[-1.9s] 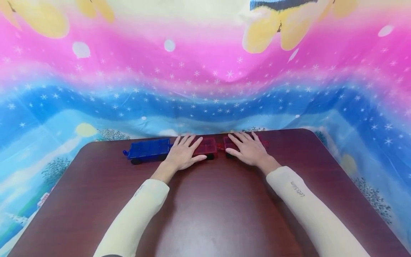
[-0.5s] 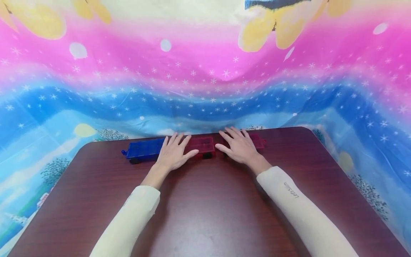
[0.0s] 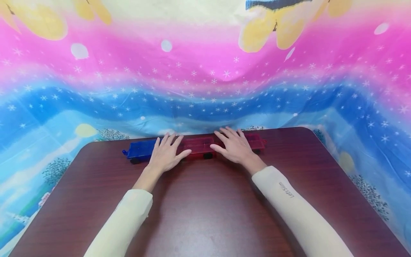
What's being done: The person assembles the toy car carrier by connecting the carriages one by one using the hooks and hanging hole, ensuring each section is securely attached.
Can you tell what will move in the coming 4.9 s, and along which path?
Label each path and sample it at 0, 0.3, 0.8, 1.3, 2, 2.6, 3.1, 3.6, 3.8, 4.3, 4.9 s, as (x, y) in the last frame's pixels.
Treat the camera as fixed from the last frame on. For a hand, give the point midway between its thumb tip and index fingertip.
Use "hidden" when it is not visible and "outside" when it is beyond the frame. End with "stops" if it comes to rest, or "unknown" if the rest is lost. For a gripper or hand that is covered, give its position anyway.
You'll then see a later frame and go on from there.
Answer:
left hand: (188, 143) (182, 143) (167, 145) unknown
right hand: (215, 139) (211, 141) (204, 143) (199, 145) unknown

